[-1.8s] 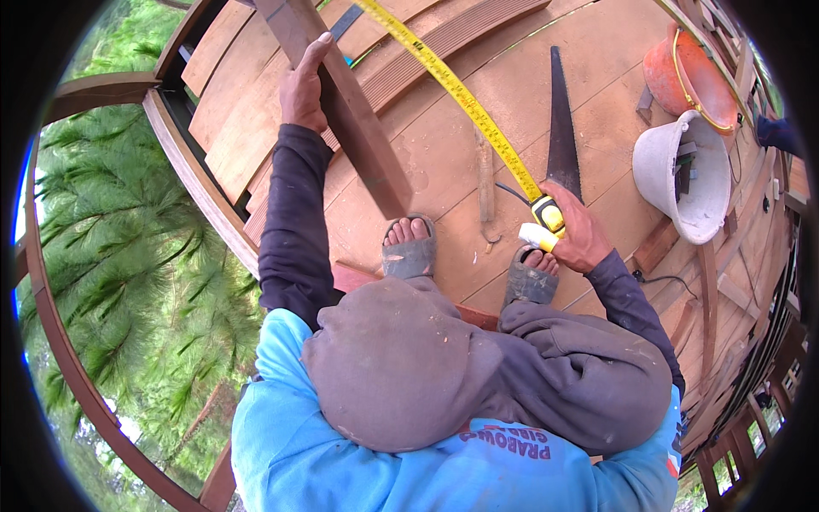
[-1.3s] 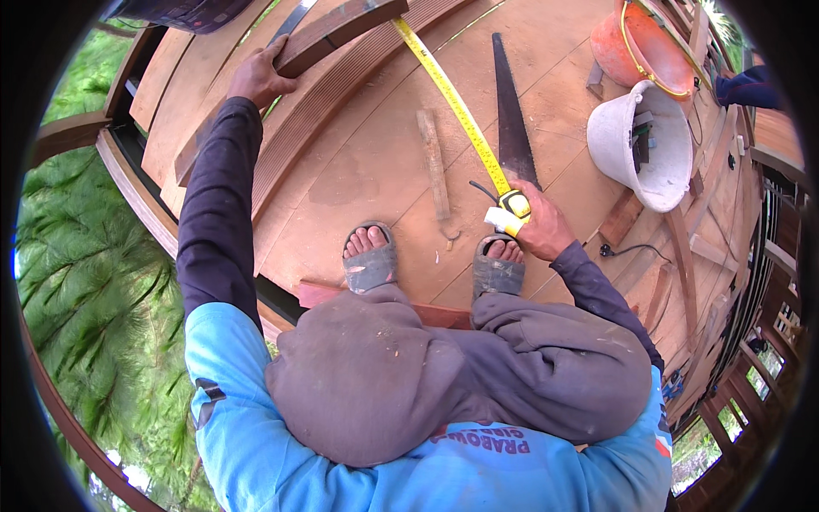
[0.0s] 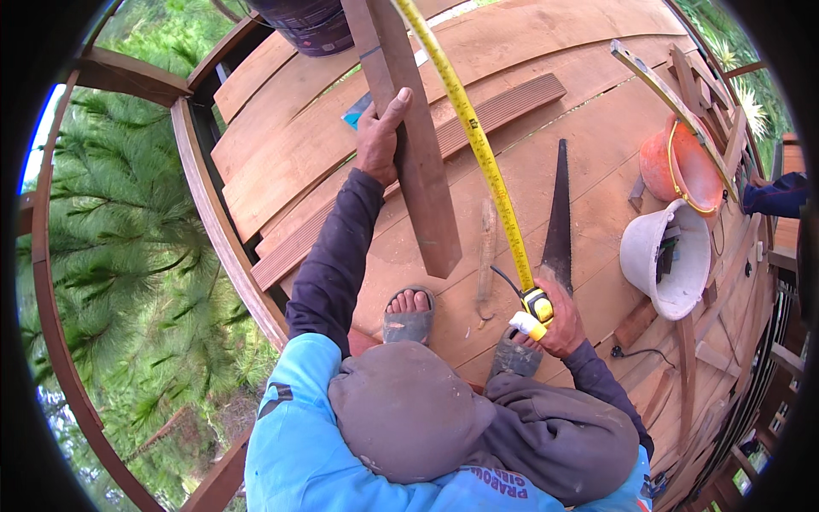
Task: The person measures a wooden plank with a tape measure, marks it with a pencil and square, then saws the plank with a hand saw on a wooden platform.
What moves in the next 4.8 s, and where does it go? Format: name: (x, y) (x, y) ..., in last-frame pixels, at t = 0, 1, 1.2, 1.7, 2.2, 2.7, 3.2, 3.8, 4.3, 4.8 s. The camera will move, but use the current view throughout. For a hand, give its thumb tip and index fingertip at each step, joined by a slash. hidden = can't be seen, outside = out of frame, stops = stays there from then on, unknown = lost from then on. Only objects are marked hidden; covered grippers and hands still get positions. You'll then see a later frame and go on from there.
yellow tape measure: (539, 305) (527, 312) (526, 310) (526, 308) (522, 309) (557, 300) (564, 298) (550, 293) (546, 298) (552, 300)
short dark wooden plank: (407, 115) (377, 144) (374, 148) (374, 152) (376, 159) (382, 106) (374, 126) (350, 138) stops
long grooved wooden plank: (435, 147) (435, 147) (435, 147) (435, 147) (435, 147) (435, 147) (435, 147) (435, 147) (389, 175) (371, 200)
left hand: (404, 92)/(407, 93) (338, 101)/(361, 96) (333, 104)/(355, 98) (334, 109)/(351, 101) (345, 114)/(360, 109) (417, 116)/(390, 79) (405, 141)/(406, 98) (372, 147)/(367, 113) (389, 201)/(370, 167) (347, 238)/(331, 205)
right hand: (516, 323)/(537, 280) (506, 331)/(525, 288) (505, 330)/(523, 287) (506, 330)/(523, 286) (504, 327)/(520, 287) (541, 302)/(558, 272) (552, 298)/(564, 271) (539, 296)/(552, 269) (530, 310)/(546, 277) (537, 314)/(549, 275)

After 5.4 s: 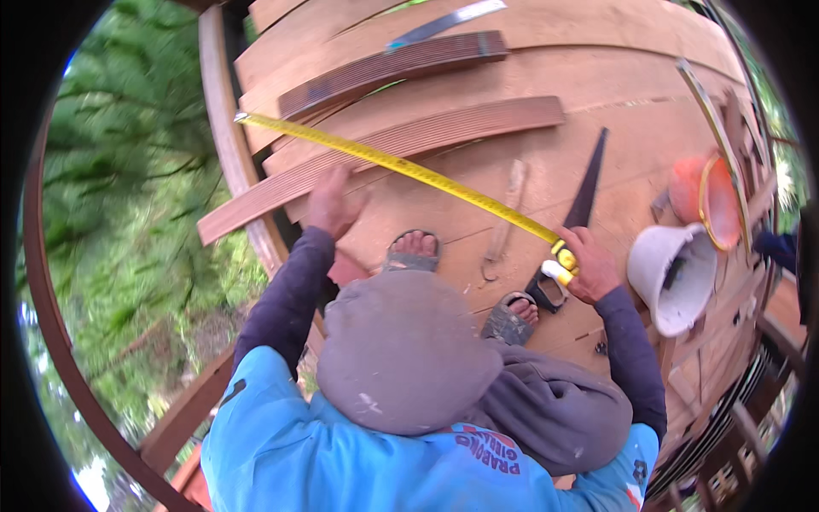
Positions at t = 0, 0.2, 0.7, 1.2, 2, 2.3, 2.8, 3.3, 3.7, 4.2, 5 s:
yellow tape measure: (564, 256) (561, 225) (505, 197) (489, 157) (511, 124) (534, 121) (582, 117) (566, 123) (560, 116) (579, 126) (579, 128)
left hand: (365, 189)/(353, 165) (411, 223)/(404, 202) (414, 193)/(418, 194) (324, 168)/(335, 176) (344, 160)/(349, 174) (395, 143)/(389, 134) (390, 139)/(386, 135) (385, 138)/(381, 134) (380, 135)/(376, 132) (394, 139)/(387, 133) (377, 141)/(386, 126)
right hand: (551, 266)/(558, 231) (552, 239)/(552, 200) (501, 215)/(488, 176) (488, 174)/(472, 136) (515, 136)/(497, 108) (540, 131)/(521, 103) (590, 123)/(572, 102) (577, 132)/(576, 109) (672, 164)/(682, 155) (670, 248)/(671, 244) (706, 281)/(721, 274)

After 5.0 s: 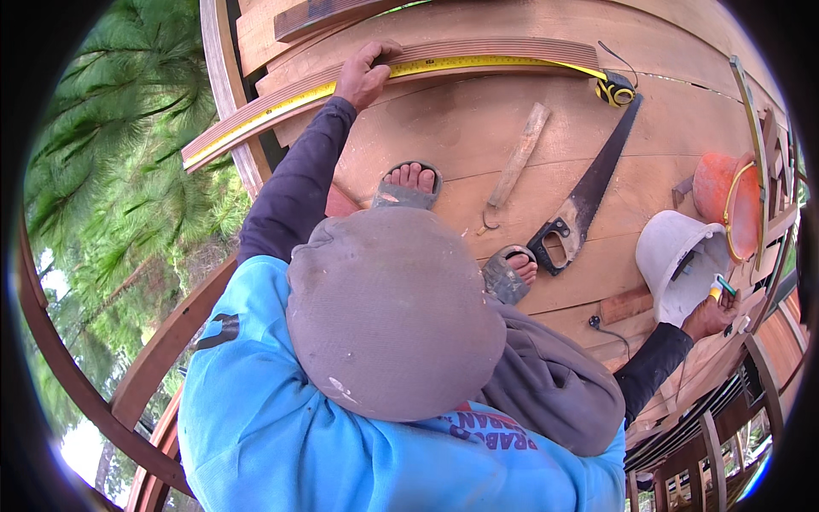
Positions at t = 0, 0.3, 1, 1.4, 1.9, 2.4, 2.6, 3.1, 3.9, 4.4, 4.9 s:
yellow tape measure: (616, 88) (610, 84) (590, 75) (578, 67) (570, 66) (567, 67) (568, 67) (569, 69) (589, 75) (604, 76) (606, 104)
green pencil: (726, 285) (751, 259) (457, 74) (426, 85) (427, 82) (422, 83) (420, 82) (419, 82) (485, 63) (615, 76) (613, 110)
left hand: (383, 67)/(395, 52) (371, 68)/(385, 53) (367, 85)/(358, 72) (366, 87)/(353, 77) (368, 85)/(354, 76) (368, 84)/(354, 75) (367, 84)/(354, 76) (369, 85)/(354, 76) (368, 87)/(357, 73) (361, 87)/(353, 78) (343, 79)/(339, 74)
right hand: (717, 289)/(733, 287) (744, 228)/(747, 219) (430, 76)/(421, 67) (398, 88)/(397, 78) (406, 86)/(404, 76) (402, 93)/(395, 76) (399, 92)/(392, 76) (400, 91)/(392, 77) (459, 58)/(449, 43) (594, 88)/(603, 55) (601, 119)/(609, 96)

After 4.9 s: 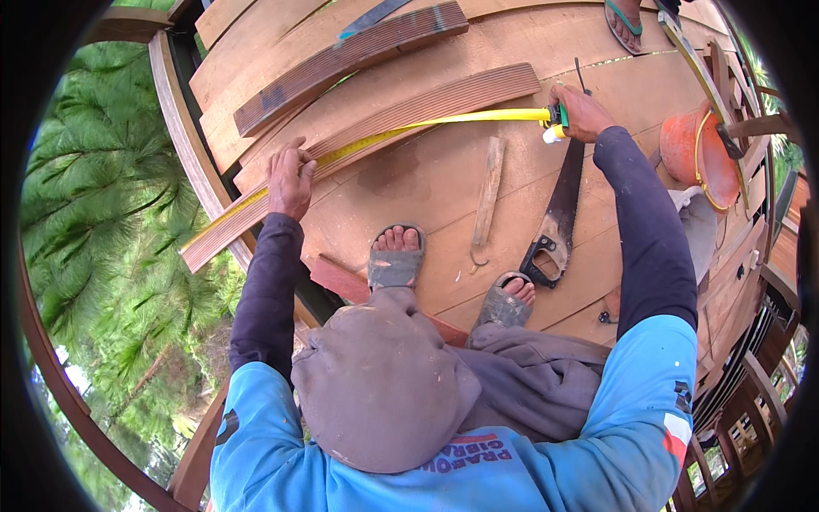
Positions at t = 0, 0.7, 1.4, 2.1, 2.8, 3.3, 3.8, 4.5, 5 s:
yellow tape measure: (554, 115) (520, 257) (569, 251) (584, 265) (593, 271) stops
short dark wooden plank: (346, 59) (346, 59) (346, 59) (368, 43) (515, 37) (498, 44) stops
try square with teal handle: (371, 18) (371, 18) (371, 18) (371, 18) (371, 18) (371, 18) (383, 11) (351, 49) (313, 101)
green pencil: (563, 115) (547, 231) (597, 250) (601, 277) (604, 290) (608, 275) (615, 279) (621, 253) (534, 186)
left hand: (311, 163)/(306, 159) (447, 236)/(441, 230) (416, 144)/(412, 113) (342, 76)/(325, 49) (467, 75)/(456, 41) (369, 159)/(356, 117) (371, 51)/(352, 32) (342, 72)/(348, 54) (317, 134)/(309, 109)
right hand: (555, 128)/(556, 103) (522, 241)/(520, 236) (582, 240)/(579, 231) (596, 271)/(603, 266) (599, 286)/(608, 274) (604, 271)/(610, 260) (610, 276)/(618, 262) (614, 248)/(616, 228) (511, 184)/(498, 177)

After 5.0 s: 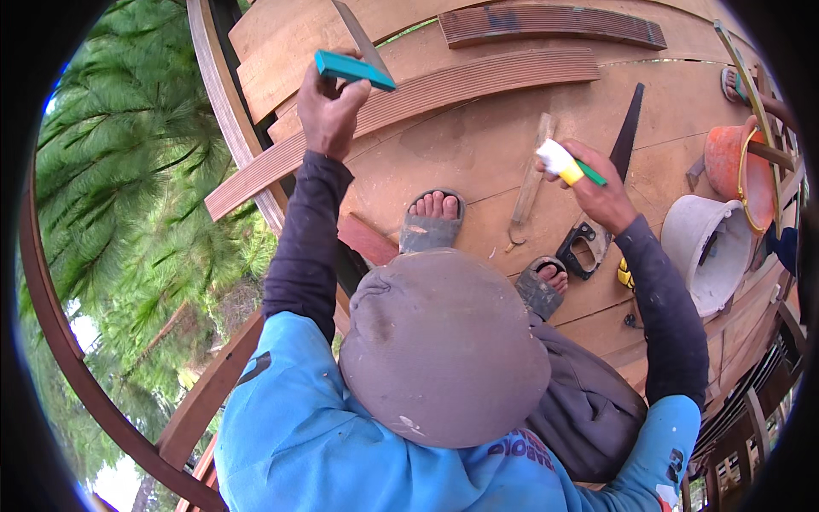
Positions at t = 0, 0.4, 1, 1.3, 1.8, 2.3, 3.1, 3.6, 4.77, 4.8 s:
try square with teal handle: (361, 54) (370, 115) stops
green pencil: (585, 169) (425, 173) (419, 157) stops
left hand: (364, 84)/(357, 58) (363, 167)/(360, 160) (359, 164)/(324, 148) (370, 167)/(356, 118) (380, 158)/(374, 104) stops
right hand: (562, 163)/(549, 154) (404, 174)/(393, 171) (390, 147)/(389, 149) stops

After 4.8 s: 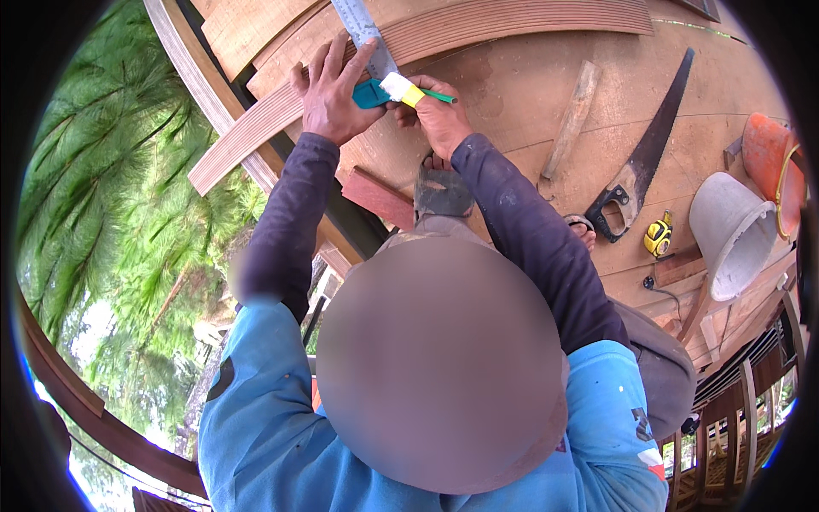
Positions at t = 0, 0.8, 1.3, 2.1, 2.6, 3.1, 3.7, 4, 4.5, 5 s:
green pencil: (433, 95) (435, 93) (434, 91) (432, 93) (435, 92) (436, 94) (473, 99) (467, 64) (451, 27) (461, 50)
right hand: (400, 87)/(394, 88) (401, 85)/(395, 86) (401, 85)/(395, 86) (398, 86)/(394, 86) (403, 86)/(395, 87) (406, 87)/(397, 86) (455, 82)/(434, 82) (443, 52)/(429, 41) (449, 16)/(424, 10) (460, 36)/(435, 29)

